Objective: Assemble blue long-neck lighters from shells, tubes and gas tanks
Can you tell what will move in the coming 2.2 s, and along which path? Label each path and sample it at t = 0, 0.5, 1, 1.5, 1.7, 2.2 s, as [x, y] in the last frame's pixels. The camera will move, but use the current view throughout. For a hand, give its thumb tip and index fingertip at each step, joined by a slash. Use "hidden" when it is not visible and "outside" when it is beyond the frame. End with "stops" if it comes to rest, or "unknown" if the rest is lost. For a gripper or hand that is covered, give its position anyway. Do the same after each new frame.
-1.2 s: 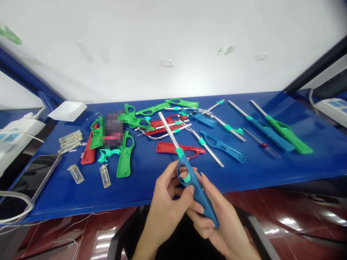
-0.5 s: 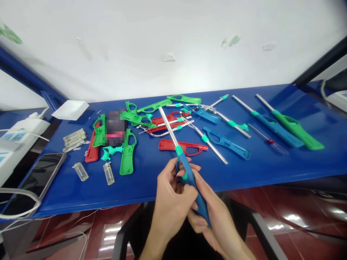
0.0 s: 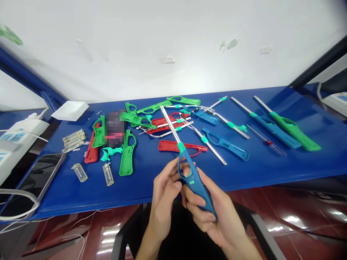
blue long-neck lighter: [191, 173] [192, 171] [192, 170] [189, 173] [190, 172] [192, 166]
left hand: [181, 180]/[183, 156] [181, 178]/[179, 159] [184, 179]/[181, 157] [192, 182]/[186, 159] [195, 185]/[187, 164] [180, 171]/[182, 152]
right hand: [197, 167]/[184, 180] [195, 169]/[197, 200] [197, 168]/[185, 185] [196, 168]/[193, 197] [195, 170]/[195, 202] [193, 162]/[194, 194]

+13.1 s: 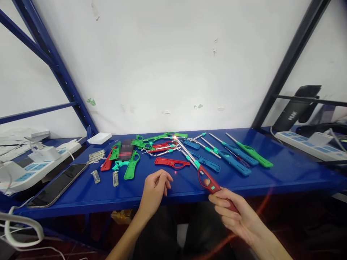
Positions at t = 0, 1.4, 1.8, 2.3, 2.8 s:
right hand: [215, 190]/[224, 200] [216, 188]/[227, 202] [217, 186]/[227, 200] [217, 189]/[225, 198] [224, 178]/[220, 189]

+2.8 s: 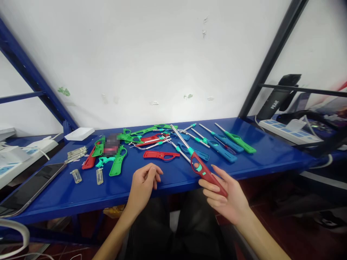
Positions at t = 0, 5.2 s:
red long-neck lighter: [201, 167] [238, 123]
right hand: [211, 167]/[208, 177] [202, 158]/[199, 151]

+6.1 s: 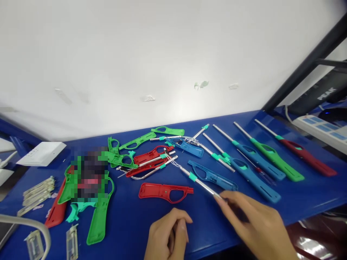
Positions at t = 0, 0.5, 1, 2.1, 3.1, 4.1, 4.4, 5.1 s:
metal tube with teal collar and wires: [196, 180] [224, 156] [199, 148] [135, 174] [178, 155] [179, 151] [179, 151] [181, 153]
right hand: [222, 200]/[221, 199] [277, 152]/[269, 154] unknown

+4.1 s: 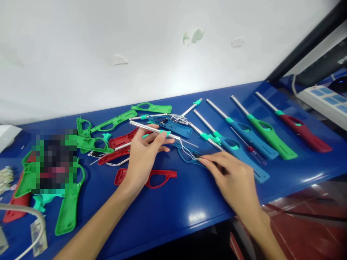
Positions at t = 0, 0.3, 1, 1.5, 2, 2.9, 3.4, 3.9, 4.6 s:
metal tube with teal collar and wires: [162, 133] [162, 132] [164, 135] [167, 137] [156, 132] [172, 146] [181, 152] [179, 146] [211, 148]
blue lighter half shell: [195, 157] [195, 157] [195, 157] [195, 157] [195, 157] [195, 157] [194, 158] [193, 158] [209, 173]
left hand: [171, 132]/[160, 128] [170, 130]/[159, 128] [172, 132]/[163, 129] [172, 132]/[165, 132] [161, 126]/[155, 128] [176, 140]/[176, 147] [187, 149]/[188, 150] [171, 137]/[179, 143] [178, 179]/[195, 172]
right hand: [203, 160]/[200, 160] [203, 159]/[200, 158] [212, 163]/[209, 162] [214, 170]/[212, 169] [210, 165]/[209, 151] [194, 166]/[191, 171] [198, 163]/[193, 174] [198, 155]/[192, 165] [232, 160]/[222, 167]

